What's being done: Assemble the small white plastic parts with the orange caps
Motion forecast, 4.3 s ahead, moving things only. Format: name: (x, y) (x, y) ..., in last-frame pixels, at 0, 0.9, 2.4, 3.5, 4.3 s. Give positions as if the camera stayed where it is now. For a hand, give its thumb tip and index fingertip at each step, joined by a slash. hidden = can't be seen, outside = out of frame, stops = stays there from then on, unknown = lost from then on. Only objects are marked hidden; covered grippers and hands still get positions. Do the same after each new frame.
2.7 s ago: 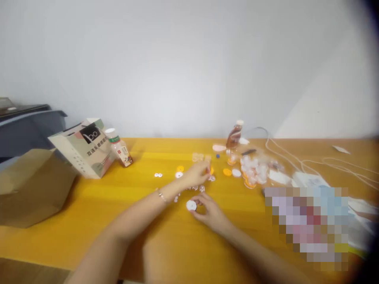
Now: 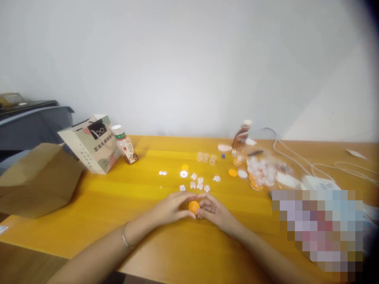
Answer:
orange round cap: (194, 207) (197, 202) (197, 203) (199, 199) (201, 198)
white slotted plastic piece: (182, 188) (193, 195) (195, 196) (198, 192) (200, 192)
clear plastic cover: (200, 157) (200, 157) (200, 157) (200, 157) (189, 172)
left hand: (194, 213)/(198, 197) (193, 196)/(195, 192) (196, 195)/(198, 194) (193, 181)/(193, 173) (193, 172)/(194, 167)
right hand: (198, 210)/(197, 200) (201, 203)/(198, 196) (201, 199)/(198, 196) (202, 201)/(200, 195) (203, 198)/(200, 192)

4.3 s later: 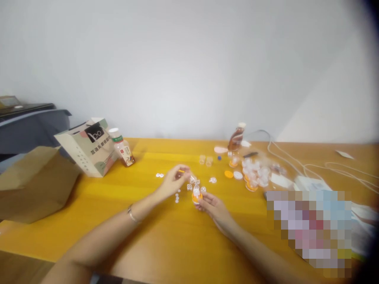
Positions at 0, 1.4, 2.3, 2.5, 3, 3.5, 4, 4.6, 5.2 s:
white round plastic base: (197, 204) (195, 211) (195, 212) (195, 212) (195, 211) (196, 209) (197, 209) (198, 209) hidden
orange round cap: (197, 200) (194, 207) (194, 208) (194, 208) (195, 207) (196, 205) (197, 202) (198, 205) (228, 182)
white slotted plastic piece: (196, 193) (192, 200) (192, 201) (192, 200) (192, 199) (193, 198) (194, 196) (195, 196) (227, 179)
clear plastic cover: (185, 174) (189, 196) (191, 199) (191, 199) (189, 194) (192, 196) (194, 194) (195, 193) (227, 178)
left hand: (189, 174)/(190, 169) (192, 199)/(195, 195) (189, 200)/(196, 196) (189, 202)/(199, 192) (191, 201)/(193, 181) (191, 201)/(194, 186) (196, 207)/(193, 188) (196, 207)/(196, 185) (193, 207)/(198, 194)
right hand: (198, 199)/(196, 194) (194, 207)/(190, 204) (195, 207)/(190, 207) (196, 206)/(191, 207) (195, 207)/(189, 203) (196, 207)/(189, 201) (197, 205)/(194, 198) (202, 201)/(199, 194) (223, 182)/(227, 182)

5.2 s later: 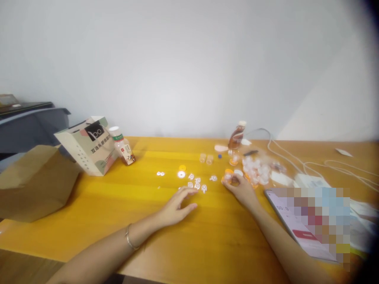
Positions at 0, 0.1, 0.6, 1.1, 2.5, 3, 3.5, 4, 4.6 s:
white slotted plastic piece: (228, 177) (229, 178) (237, 174) stops
clear plastic cover: (228, 177) (229, 177) (237, 173) stops
small white disc: (159, 174) (159, 174) (159, 174) (159, 174) (188, 204) hidden hidden hidden hidden
white round plastic base: (181, 174) (181, 174) (181, 174) (181, 174) (188, 190) (187, 201) stops
left hand: (195, 205)/(199, 192) (194, 206)/(199, 195) (195, 213)/(202, 208) (158, 172)/(160, 174) (188, 194)/(188, 181) (187, 207)/(189, 196) (183, 197)/(184, 189) (158, 185)/(160, 176) (158, 188)/(158, 187)
right hand: (224, 180)/(228, 180) (227, 181)/(230, 179) (232, 179)/(238, 171) (217, 184)/(216, 178) (204, 197)/(201, 196) (203, 198)/(200, 198) (219, 182)/(220, 179) (232, 178)/(236, 173) (216, 185)/(215, 178)

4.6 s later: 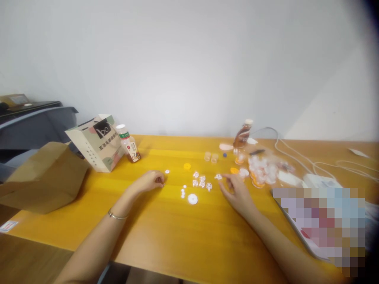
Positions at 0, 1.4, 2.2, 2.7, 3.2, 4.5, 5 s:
tiny white gear: (183, 196) (193, 198) (194, 196) (195, 196) (195, 196) hidden hidden
tiny white gear: (182, 191) hidden hidden hidden hidden (183, 194) (190, 196)
left hand: (163, 185)/(164, 185) (193, 198)/(192, 199) (191, 200)/(196, 198) (190, 202)/(197, 200) (190, 203)/(197, 201) (184, 198)/(183, 195) (189, 198)/(189, 197)
right hand: (222, 183)/(221, 176) (197, 204)/(193, 196) stops

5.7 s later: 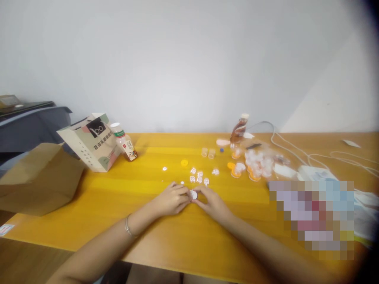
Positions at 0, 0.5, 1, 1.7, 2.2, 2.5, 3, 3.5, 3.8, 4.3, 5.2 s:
tiny white gear: (182, 183) hidden hidden (183, 188) (190, 189) (194, 193) (194, 193) (193, 192) hidden hidden hidden
left hand: (189, 202)/(190, 204) (193, 196)/(196, 195) (192, 193)/(196, 191) (182, 187)/(185, 186) (183, 189)/(185, 189) (191, 196)/(195, 193) (192, 197)/(194, 195) (193, 192)/(194, 190) (193, 191)/(193, 190) (191, 189)/(193, 187) (189, 199)/(195, 199)
right hand: (194, 200)/(192, 193) (195, 199)/(193, 194) (193, 199)/(194, 188) (197, 193)/(197, 185) (198, 194)/(196, 187) (196, 198)/(198, 188) (196, 198)/(197, 195) (196, 198)/(198, 193) (196, 197)/(199, 190) (196, 199)/(195, 187) (194, 201)/(196, 194)

